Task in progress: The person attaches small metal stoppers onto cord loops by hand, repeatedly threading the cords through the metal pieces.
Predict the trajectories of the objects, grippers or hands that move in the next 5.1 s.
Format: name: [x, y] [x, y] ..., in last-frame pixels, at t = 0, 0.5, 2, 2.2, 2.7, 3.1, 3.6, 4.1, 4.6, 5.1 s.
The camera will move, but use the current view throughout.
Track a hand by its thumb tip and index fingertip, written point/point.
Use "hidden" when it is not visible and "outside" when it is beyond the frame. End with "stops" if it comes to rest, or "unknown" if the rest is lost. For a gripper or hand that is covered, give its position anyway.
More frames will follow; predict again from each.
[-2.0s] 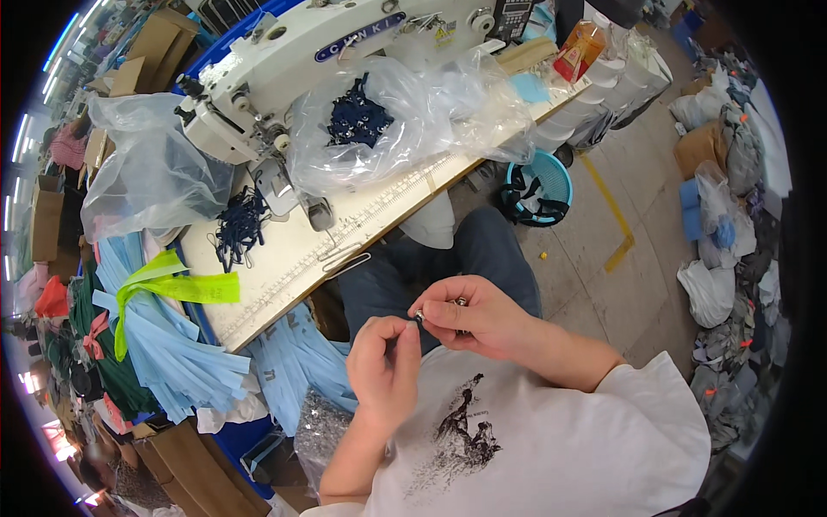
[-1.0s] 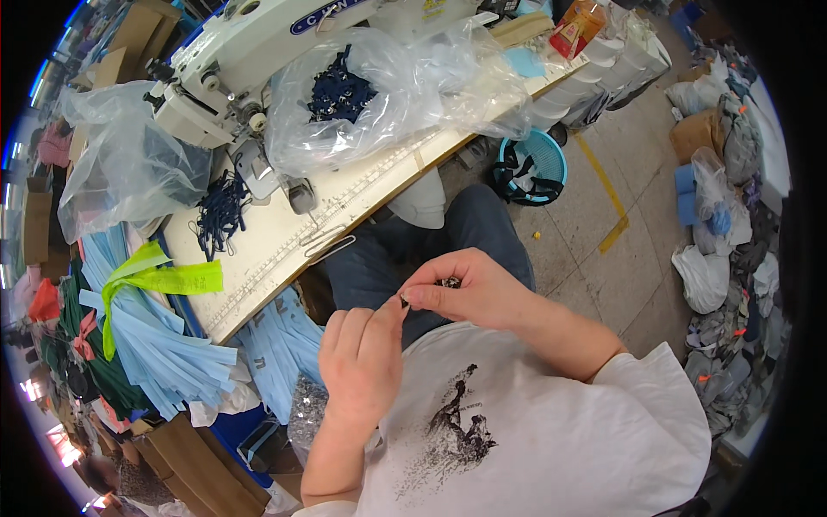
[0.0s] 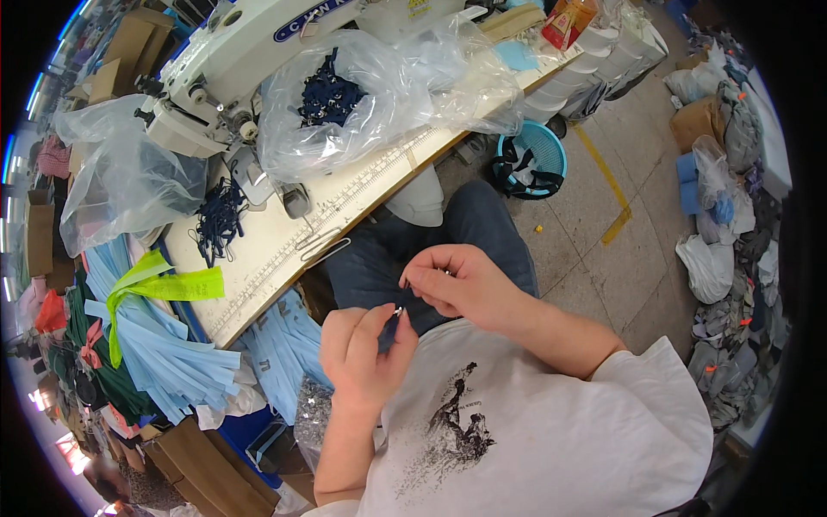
bunch of small metal stoppers: [447, 273] [445, 275] [444, 264] [444, 262] [458, 273] [458, 304] [447, 309] [452, 313] [449, 291] [445, 291]
navy cord loop: [395, 310] [405, 328] [397, 289] [396, 294] hidden hidden hidden hidden hidden hidden
small metal stopper: [398, 311] [407, 335] [389, 311] [394, 320] hidden hidden hidden hidden hidden hidden
navy cord loop: hidden hidden hidden hidden hidden hidden [216, 261] [288, 309] [385, 320] [396, 322]
left hand: [396, 319]/[388, 306] [408, 337]/[406, 323] [391, 322]/[380, 310] [396, 330]/[386, 320] [302, 147]/[300, 133] [191, 218]/[194, 209] [224, 267]/[221, 275] [297, 299]/[292, 296] [384, 325]/[381, 316] [404, 326]/[391, 320]
right hand: [413, 277]/[405, 288] [413, 281]/[408, 295] [411, 281]/[410, 283] [410, 266]/[407, 271] [437, 246]/[429, 266] [437, 280]/[428, 296] [427, 280]/[418, 310] [430, 274]/[446, 308] [431, 302]/[411, 301] [428, 305]/[410, 297]

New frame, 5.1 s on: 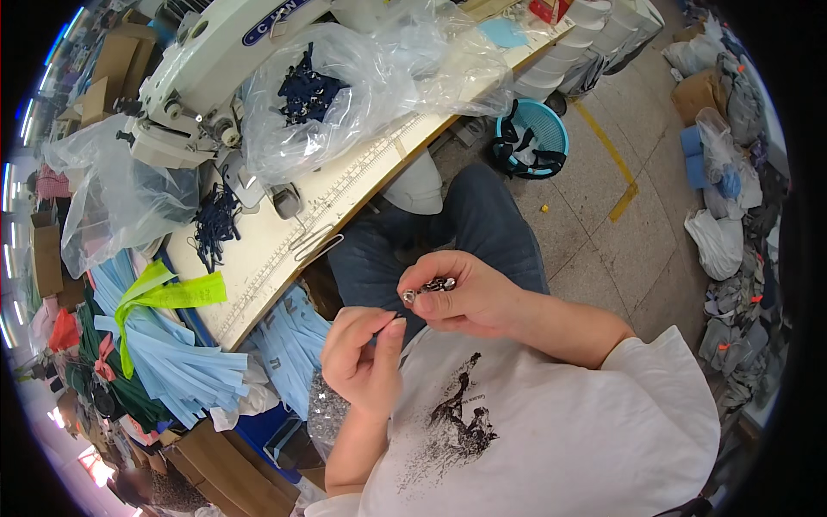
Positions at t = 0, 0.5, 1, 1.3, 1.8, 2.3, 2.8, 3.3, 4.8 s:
navy cord loop: [392, 318] [390, 311] [390, 303] [389, 304] [387, 305] [391, 309] [395, 313] [389, 322] [396, 296]
small metal stopper: [408, 296] [399, 304] [398, 294] [397, 296] [394, 299] [397, 302] [400, 306] [390, 315] hidden
left hand: [400, 321]/[386, 316] [400, 314]/[386, 308] [389, 310]/[384, 298] [388, 307]/[383, 304] [382, 308]/[381, 301] [391, 310]/[394, 292] [396, 313]/[391, 292] [394, 319]/[382, 308] [401, 309]/[388, 299]
right hand: [422, 300]/[404, 292] [412, 314]/[402, 305] [409, 308]/[397, 292] [408, 310]/[396, 293] [407, 315]/[395, 296] [413, 302]/[399, 297] [406, 294]/[397, 302] [407, 279]/[399, 287] [408, 285]/[403, 284]

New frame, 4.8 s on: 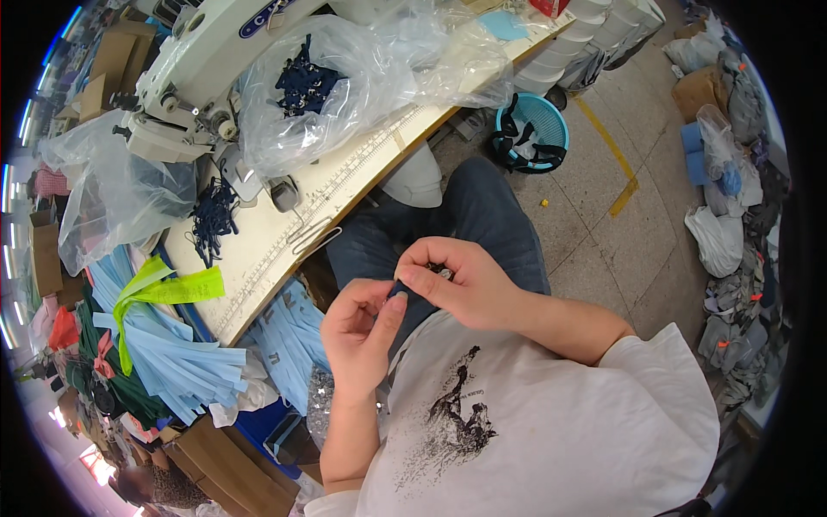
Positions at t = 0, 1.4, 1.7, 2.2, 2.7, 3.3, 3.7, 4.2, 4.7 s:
bunch of small metal stoppers: [441, 270] [439, 267] [442, 266] [447, 254] [454, 245] [457, 252] [450, 249] [467, 267] [461, 293]
navy cord loop: [395, 290] [396, 284] [397, 286] [401, 282] [409, 277] [404, 278] [406, 279] hidden hidden
left hand: [401, 303]/[387, 293] [397, 302]/[389, 284] [399, 305]/[386, 286] [401, 319]/[388, 304] [407, 316]/[399, 295] [402, 302]/[389, 291] [403, 312]/[389, 302] [226, 118]/[207, 99] [239, 231]/[233, 236]
right hand: [408, 278]/[402, 277] [406, 287]/[411, 281] [407, 280]/[405, 280] [413, 248]/[406, 261] [418, 244]/[408, 255] [422, 251]/[416, 262] [419, 244]/[415, 261] [451, 239]/[434, 250] [423, 267]/[410, 281]

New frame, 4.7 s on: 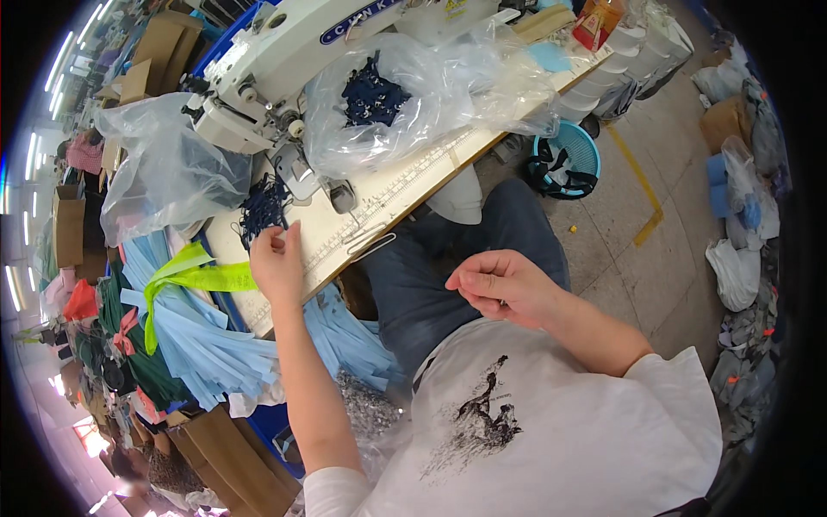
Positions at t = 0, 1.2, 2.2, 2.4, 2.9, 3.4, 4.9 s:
bunch of small metal stoppers: [501, 302] [501, 287] [506, 301] [505, 302] [502, 280] [495, 277] [501, 273]
navy cord loop: hidden [414, 293] [444, 294] [454, 294] [458, 291] hidden [454, 292]
small metal stopper: hidden [470, 287] [472, 280] [469, 282] [461, 285] [448, 282] [448, 299]
left hand: [286, 228]/[279, 233] [426, 306]/[419, 300] [442, 305]/[437, 295] [453, 306]/[447, 299] [452, 306]/[457, 300] [447, 299]/[450, 285] [453, 306]/[444, 292]

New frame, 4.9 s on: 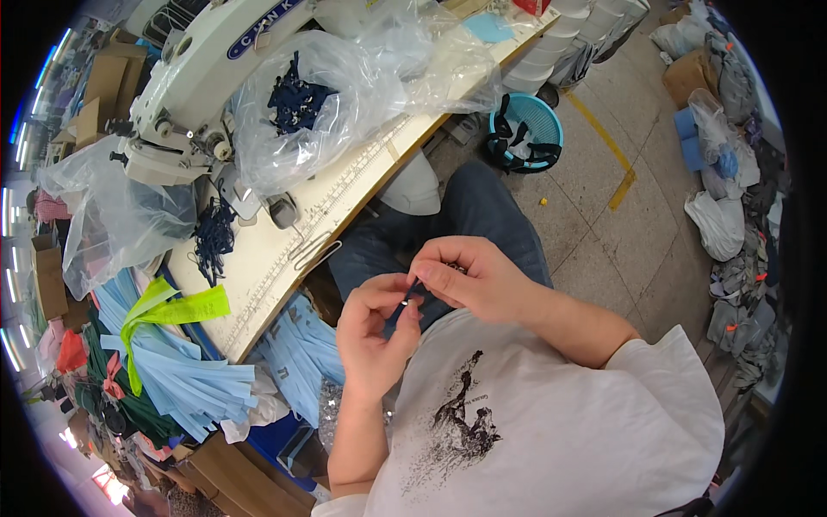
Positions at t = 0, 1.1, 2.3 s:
bunch of small metal stoppers: [456, 268] [454, 279] [457, 240]
navy cord loop: [408, 295] [405, 295] [417, 270]
right hand: [423, 272]/[417, 284] [421, 294]/[420, 287] [428, 240]/[424, 251]

